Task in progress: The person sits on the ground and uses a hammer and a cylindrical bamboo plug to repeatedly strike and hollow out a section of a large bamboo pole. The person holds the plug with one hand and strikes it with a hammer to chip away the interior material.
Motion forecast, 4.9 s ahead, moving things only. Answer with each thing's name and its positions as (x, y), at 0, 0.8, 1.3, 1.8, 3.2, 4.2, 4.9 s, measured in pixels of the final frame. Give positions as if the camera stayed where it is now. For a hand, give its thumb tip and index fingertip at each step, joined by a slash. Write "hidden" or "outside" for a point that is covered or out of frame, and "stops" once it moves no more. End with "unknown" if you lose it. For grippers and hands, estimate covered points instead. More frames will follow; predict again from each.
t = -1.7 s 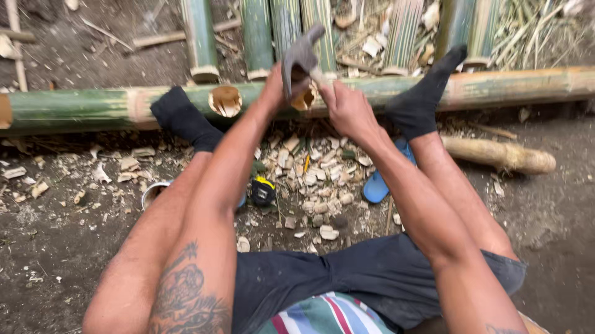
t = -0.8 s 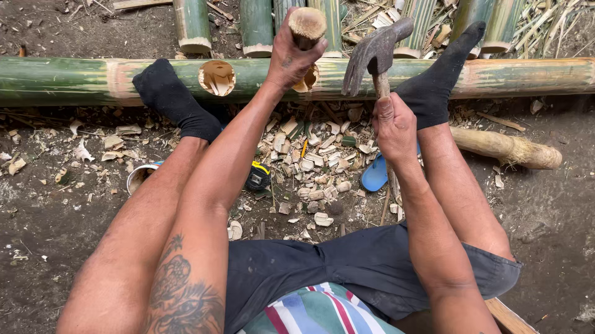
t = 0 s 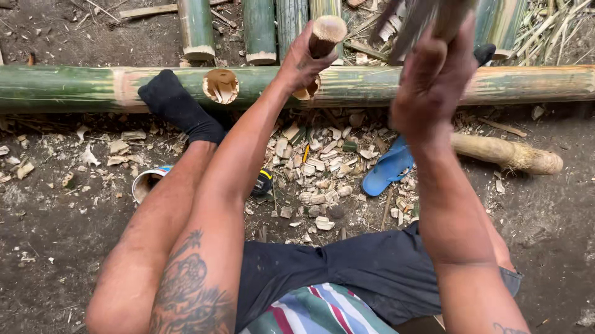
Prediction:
claw hammer with wooden handle: (439, 19) (350, 66) (395, 75) (431, 60) (407, 81) (374, 80) (400, 94)
chisel with cylindrical wooden handle: (324, 39) (313, 54) (313, 51) (340, 69) (336, 57) (345, 61) (327, 56)
left hand: (338, 55)/(326, 22) (336, 71)/(327, 39) (339, 58)/(322, 38) (350, 84)/(355, 61) (353, 74)/(351, 48) (354, 79)/(358, 65) (344, 73)/(335, 45)
right hand: (435, 58)/(417, 51) (356, 83)/(361, 96) (393, 99)/(386, 115) (416, 89)/(404, 95) (401, 109)/(393, 122) (373, 98)/(374, 104) (394, 116)/(391, 132)

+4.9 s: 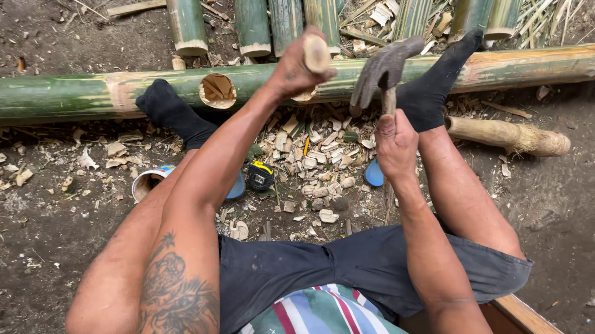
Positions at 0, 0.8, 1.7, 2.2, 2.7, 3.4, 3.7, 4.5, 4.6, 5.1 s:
claw hammer with wooden handle: (389, 93) (353, 109) (401, 116) (389, 104) (381, 105) (336, 121) (324, 119) (379, 127) (380, 126) (377, 113)
chisel with cylindrical wooden handle: (313, 58) (323, 94) (332, 93) (346, 76) (299, 45) (300, 115) (299, 112) (306, 41) (331, 47) (253, 68)
left hand: (332, 73)/(321, 46) (339, 90)/(348, 89) (345, 101)/(343, 79) (350, 85)/(350, 67) (321, 57)/(302, 25) (318, 118)/(321, 100) (318, 117)/(322, 100) (330, 45)/(315, 26) (343, 57)/(333, 38) (267, 65)/(249, 53)
right hand: (383, 116)/(383, 131) (352, 130)/(356, 139) (393, 141)/(387, 144) (370, 119)/(366, 126) (376, 127)/(377, 140) (340, 144)/(351, 144) (328, 138)/(342, 138) (371, 146)/(378, 150) (373, 144)/(382, 149) (373, 130)/(380, 132)

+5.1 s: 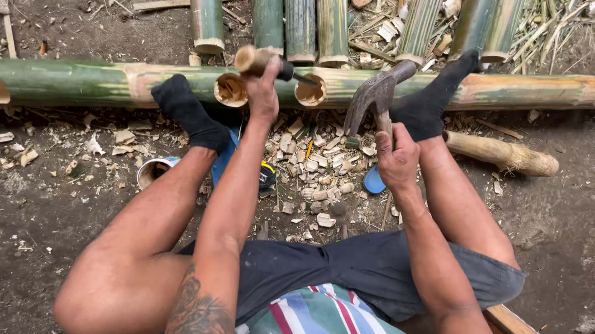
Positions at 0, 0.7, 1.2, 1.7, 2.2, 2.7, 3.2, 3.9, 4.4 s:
claw hammer with wooden handle: (382, 115) (302, 94) (273, 93) (349, 90) (378, 98) (328, 130) (357, 102) (357, 154) (367, 167)
chisel with cylindrical wooden handle: (265, 65) (277, 111) (280, 103) (297, 90) (286, 76) (298, 112) (290, 51) (316, 117) (307, 85)
left hand: (279, 63)/(263, 51) (298, 109)/(280, 94) (306, 108)/(290, 92) (317, 94)/(301, 76) (309, 79)/(288, 64) (326, 112)/(314, 99) (303, 50)/(282, 41) (330, 125)/(329, 111) (328, 92)/(325, 80)
right hand: (378, 130)/(384, 134) (302, 102)/(323, 100) (288, 111)/(315, 97) (352, 106)/(367, 102) (373, 111)/(382, 121) (329, 150)/(349, 146) (355, 120)/(371, 125) (346, 153)/(359, 150) (363, 180)/(372, 174)

